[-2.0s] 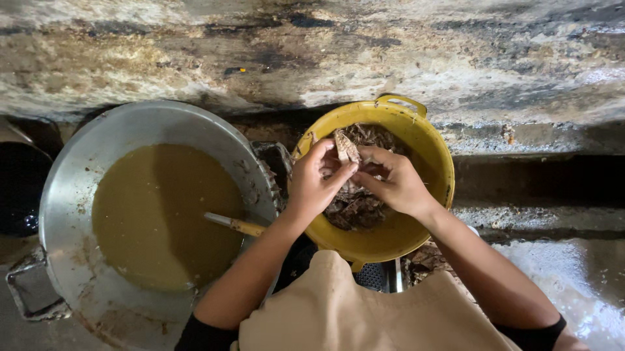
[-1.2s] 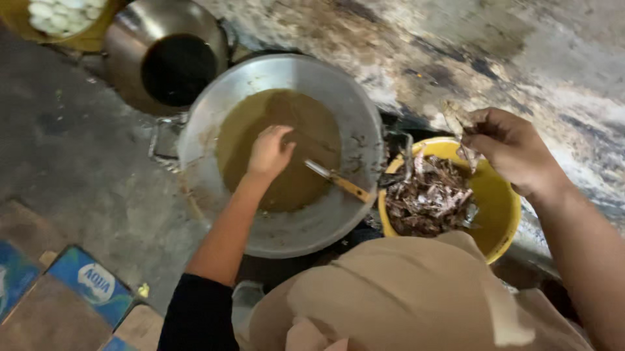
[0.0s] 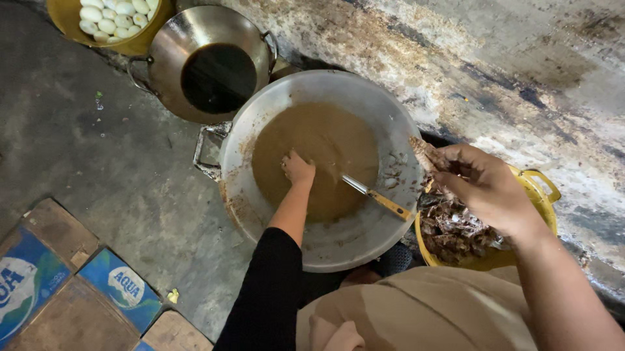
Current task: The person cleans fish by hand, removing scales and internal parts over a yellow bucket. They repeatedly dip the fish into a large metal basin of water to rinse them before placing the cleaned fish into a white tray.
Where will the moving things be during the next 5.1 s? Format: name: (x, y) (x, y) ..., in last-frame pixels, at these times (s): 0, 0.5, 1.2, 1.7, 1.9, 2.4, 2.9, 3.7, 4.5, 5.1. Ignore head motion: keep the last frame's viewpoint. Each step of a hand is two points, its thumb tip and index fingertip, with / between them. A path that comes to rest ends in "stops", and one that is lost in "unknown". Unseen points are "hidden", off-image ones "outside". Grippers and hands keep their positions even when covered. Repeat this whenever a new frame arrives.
pale brown fish fillet pieces: (428, 157) (427, 158) (423, 157) (425, 157) (436, 155) (455, 151) (474, 153) (461, 173) (476, 173) (501, 173)
small silver-grey fish: hidden (304, 145) (311, 150) (314, 153) (319, 148) (349, 151) (389, 165) (420, 180) (436, 177) (422, 166)
left hand: (312, 161)/(291, 148) (314, 156)/(297, 151) (313, 162)/(304, 149) (320, 159)/(308, 150) (325, 158)/(313, 145) (356, 161)/(343, 142) (395, 179)/(389, 157) (422, 201)/(424, 174) (425, 195)/(432, 175) (433, 176)/(432, 157)
right hand: (440, 180)/(436, 164) (437, 179)/(431, 162) (432, 177)/(428, 158) (434, 178)/(432, 161) (443, 174)/(444, 155) (464, 171)/(465, 150) (480, 174)/(473, 159) (446, 196)/(444, 176) (465, 188)/(454, 177) (489, 187)/(489, 172)

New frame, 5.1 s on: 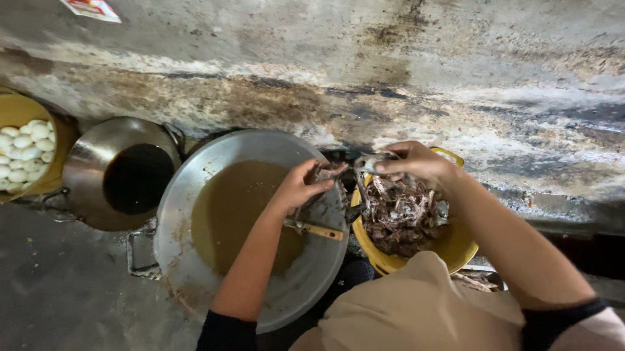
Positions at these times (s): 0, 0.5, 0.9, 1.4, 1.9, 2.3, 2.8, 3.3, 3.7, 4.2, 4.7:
pale brown fish fillet pieces: (387, 156) (422, 173) (415, 162) (425, 172) (398, 167) (378, 155) (376, 174) (384, 175) (398, 182) (441, 195) (444, 206)
small silver-grey fish: (322, 177) (356, 178) (391, 184) (409, 192) (383, 182) (344, 160) (346, 155) (352, 158) (372, 169) (395, 178) (402, 185)
left hand: (332, 182)/(329, 166) (347, 156)/(357, 152) (387, 166)/(385, 160) (410, 172)/(406, 167) (373, 165)/(370, 162) (332, 146)/(330, 141) (339, 148)/(324, 137) (349, 156)/(330, 142) (367, 164)/(354, 150) (388, 172)/(376, 154) (396, 179)/(387, 158)
right hand: (379, 172)/(382, 158) (413, 184)/(417, 176) (406, 175)/(410, 169) (416, 181)/(419, 172) (390, 174)/(392, 171) (368, 168)/(375, 166) (368, 187)/(370, 180) (376, 186)/(374, 177) (396, 192)/(393, 180) (440, 195)/(439, 181) (452, 214)/(454, 200)

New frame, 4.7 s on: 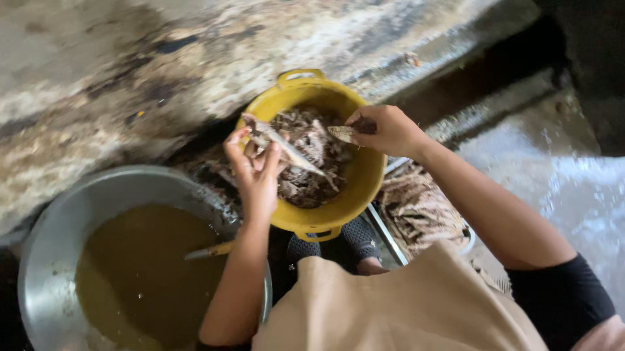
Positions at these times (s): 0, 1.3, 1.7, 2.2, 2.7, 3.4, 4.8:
pale brown fish fillet pieces: (346, 134) (392, 179) (374, 199) (373, 209) (373, 208) hidden hidden
small silver-grey fish: (286, 149) (261, 143) (257, 147) (258, 150) (257, 151) (262, 137) (253, 147)
left hand: (274, 148)/(250, 131) (249, 133)/(223, 113) (245, 134)/(220, 112) (246, 137)/(222, 115) (246, 138)/(222, 118) (256, 136)/(220, 111) (250, 137)/(233, 125)
right hand: (356, 140)/(351, 123) (395, 187)/(392, 180) (376, 206)/(382, 199) (365, 219)/(372, 210) (364, 222)/(372, 214) (304, 154)/(307, 132) (290, 169)/(271, 148)

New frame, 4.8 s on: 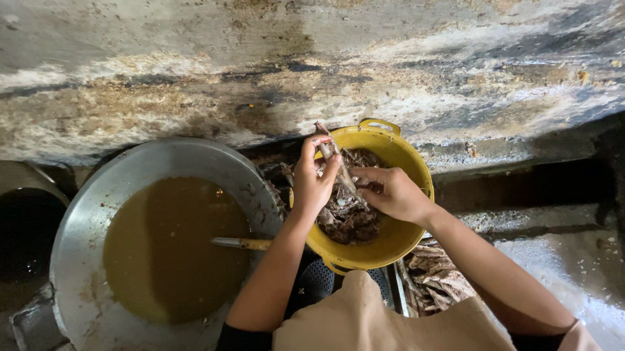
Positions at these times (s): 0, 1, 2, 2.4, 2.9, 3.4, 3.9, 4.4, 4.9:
small silver-grey fish: (338, 164) (347, 156) (359, 166) (359, 167) (351, 161) (358, 162) (362, 165) (363, 170) (368, 179)
left hand: (339, 155)/(329, 140) (353, 161)/(334, 131) (359, 164)/(349, 142) (356, 164)/(351, 148) (353, 162)/(346, 146) (360, 171)/(348, 148) (360, 171)/(348, 147) (369, 174)/(356, 144) (362, 176)/(363, 166)
right hand: (361, 194)/(351, 170) (354, 180)/(358, 162) (362, 175)/(362, 166) (363, 175)/(362, 166) (361, 184)/(361, 170) (365, 181)/(363, 168) (370, 181)/(366, 166) (371, 171)/(370, 156) (369, 168)/(370, 159)

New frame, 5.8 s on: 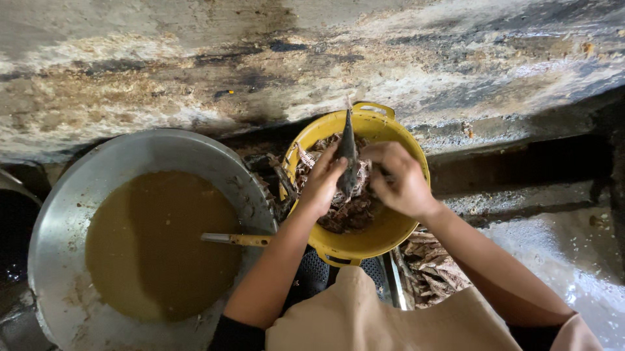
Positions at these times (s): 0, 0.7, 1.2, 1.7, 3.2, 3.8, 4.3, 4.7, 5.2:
small silver-grey fish: (348, 154) (364, 153) (370, 156) (369, 154) (351, 157) (341, 157) (339, 151) (341, 151) (336, 154)
left hand: (345, 160)/(347, 145) (362, 167)/(360, 146) (369, 172)/(367, 146) (370, 170)/(367, 146) (343, 157)/(346, 143) (334, 154)/(333, 141) (338, 157)/(333, 142) (345, 162)/(331, 140) (343, 175)/(327, 139)
right hand: (379, 173)/(366, 156) (382, 142)/(378, 140) (386, 141)/(384, 142) (385, 137)/(382, 140) (356, 171)/(357, 156) (356, 187)/(351, 153) (352, 186)/(350, 154) (357, 182)/(352, 151) (349, 183)/(345, 153)

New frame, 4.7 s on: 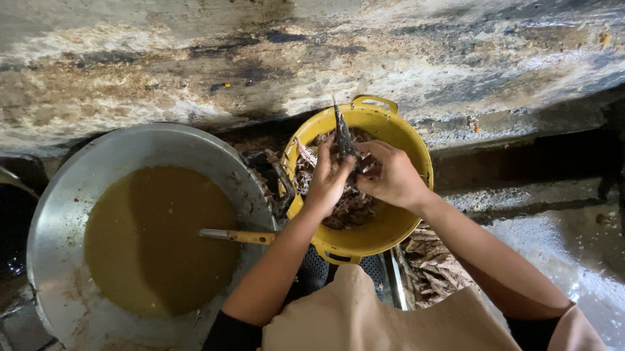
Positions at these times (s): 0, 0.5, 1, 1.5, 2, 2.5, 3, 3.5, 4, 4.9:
small silver-grey fish: (345, 146) (340, 150) (336, 150) (335, 151) (338, 152) (339, 154) (339, 156) (350, 159) stops
left hand: (350, 158)/(335, 135) (347, 171)/(331, 134) (341, 171)/(326, 135) (342, 175)/(327, 134) (339, 175)/(328, 131) (344, 172)/(331, 132) (338, 167)/(337, 150) (346, 174)/(343, 147) (342, 175)/(336, 152) (345, 173)/(334, 156)
right hand: (362, 178)/(356, 146) (353, 180)/(350, 149) (348, 178)/(345, 148) (348, 178)/(341, 147) (349, 177)/(347, 146) (350, 176)/(346, 147) (347, 174)/(349, 147) (348, 165)/(351, 150) (358, 159)/(354, 152) (360, 154)/(358, 143)

